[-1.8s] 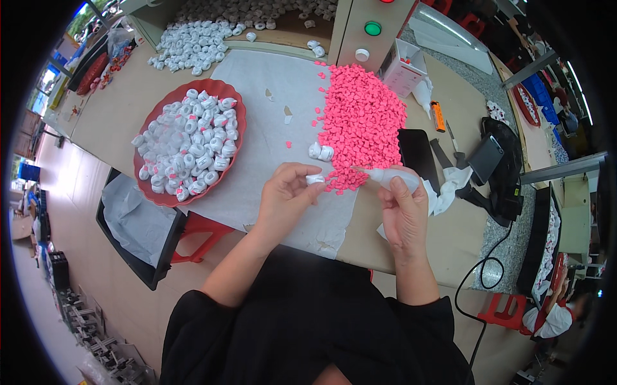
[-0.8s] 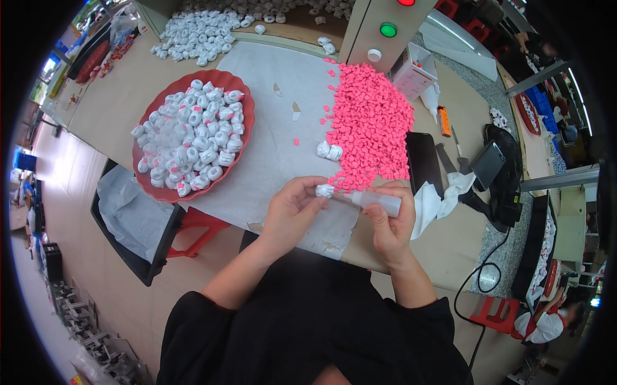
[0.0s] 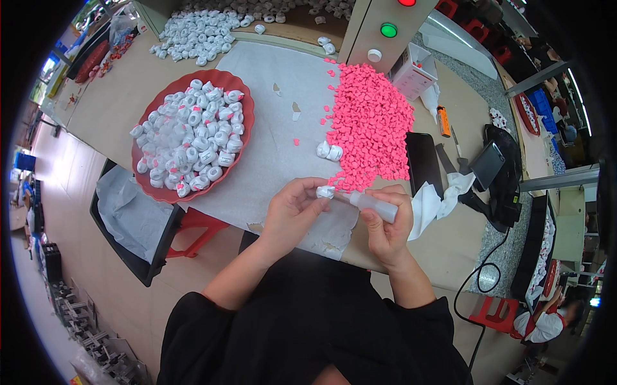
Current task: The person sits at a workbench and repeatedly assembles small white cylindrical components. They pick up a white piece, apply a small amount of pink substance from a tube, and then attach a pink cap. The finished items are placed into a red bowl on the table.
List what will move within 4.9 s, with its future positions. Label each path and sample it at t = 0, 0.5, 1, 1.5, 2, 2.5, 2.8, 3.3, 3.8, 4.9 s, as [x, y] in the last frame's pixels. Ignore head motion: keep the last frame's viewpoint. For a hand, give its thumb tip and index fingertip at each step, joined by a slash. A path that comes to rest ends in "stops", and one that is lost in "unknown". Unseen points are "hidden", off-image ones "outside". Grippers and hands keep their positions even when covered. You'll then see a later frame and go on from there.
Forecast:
translucent glue bottle: [372, 205] [373, 205] [373, 205] [373, 205] [399, 182] [392, 191] [386, 197] [374, 204] [380, 205] [368, 204]
small white cylindrical piece: [326, 193] [324, 191] [322, 191] [324, 192] [323, 191] [323, 191] [323, 189] [323, 189] [323, 190] [314, 178]
left hand: [325, 202]/[326, 182] [324, 200]/[325, 182] [323, 200]/[324, 182] [324, 198]/[325, 181] [322, 198]/[325, 180] [325, 198]/[325, 181] [325, 199]/[325, 182] [325, 199]/[324, 181] [325, 199]/[324, 182] [317, 187]/[315, 170]
right hand: [361, 210]/[377, 195] [360, 211]/[377, 195] [363, 210]/[378, 195] [361, 210]/[376, 196] [402, 185]/[405, 175] [388, 198]/[392, 179] [375, 201]/[385, 189] [364, 208]/[376, 194] [371, 208]/[382, 194] [358, 197]/[359, 193]

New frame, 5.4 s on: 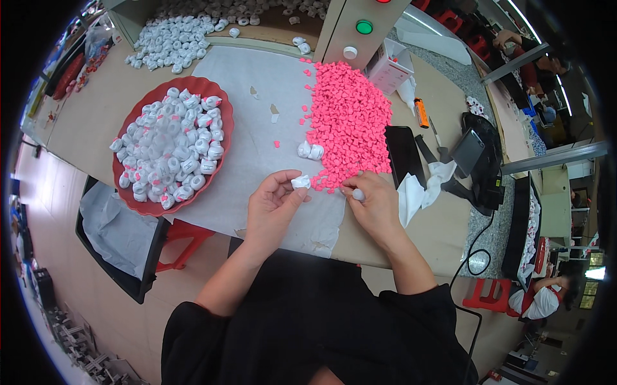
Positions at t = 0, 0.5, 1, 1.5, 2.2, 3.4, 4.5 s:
translucent glue bottle: [359, 194] [371, 201] [364, 199] [361, 198] [332, 206] [355, 205] [351, 211]
small white cylindrical piece: [301, 182] [324, 195] [328, 202] [326, 204] [309, 194] [321, 195] [319, 200]
small pink cap: hidden [337, 199] [333, 204] hidden hidden [324, 193] [323, 200]
left hand: [303, 192]/[300, 174] [325, 205]/[325, 186] [325, 210]/[331, 192] [323, 213]/[330, 195] [309, 197]/[312, 185] [315, 196]/[320, 184] [316, 203]/[325, 188]
right hand: [350, 192]/[350, 186] [341, 203]/[343, 198] [334, 208]/[342, 198] [333, 206]/[337, 198] [320, 203]/[318, 194] [332, 200]/[328, 193] [329, 206]/[328, 198]

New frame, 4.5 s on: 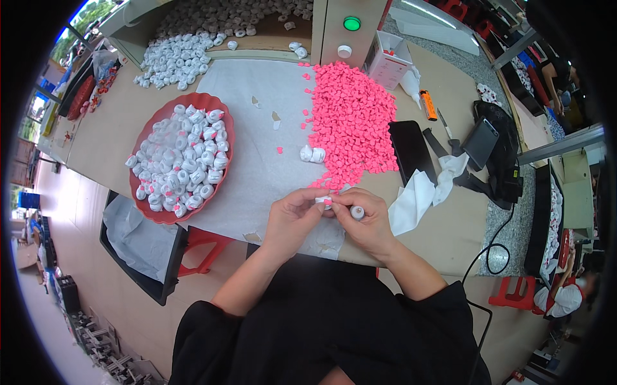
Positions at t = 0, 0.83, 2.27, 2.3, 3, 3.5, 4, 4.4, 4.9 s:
translucent glue bottle: [357, 212] [362, 200] stops

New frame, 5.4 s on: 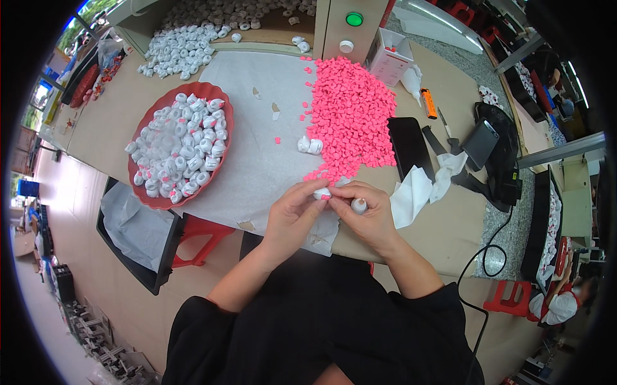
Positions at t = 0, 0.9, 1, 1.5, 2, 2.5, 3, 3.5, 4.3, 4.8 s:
translucent glue bottle: [359, 205] [357, 186] [349, 188] [375, 174] [371, 188] [365, 194] stops
small white cylindrical piece: [315, 146] [315, 146] [315, 146] [295, 170] [315, 189] stops
left hand: [322, 204]/[327, 181] [209, 153]/[201, 132] [256, 153]/[254, 131] [303, 177]/[305, 163] [321, 197]/[317, 178] stops
right hand: [334, 204]/[332, 192] [356, 180]/[354, 166] [351, 181]/[344, 168] [378, 172]/[377, 160] [366, 189]/[374, 178] [357, 199]/[367, 184] [355, 199]/[366, 184] stops

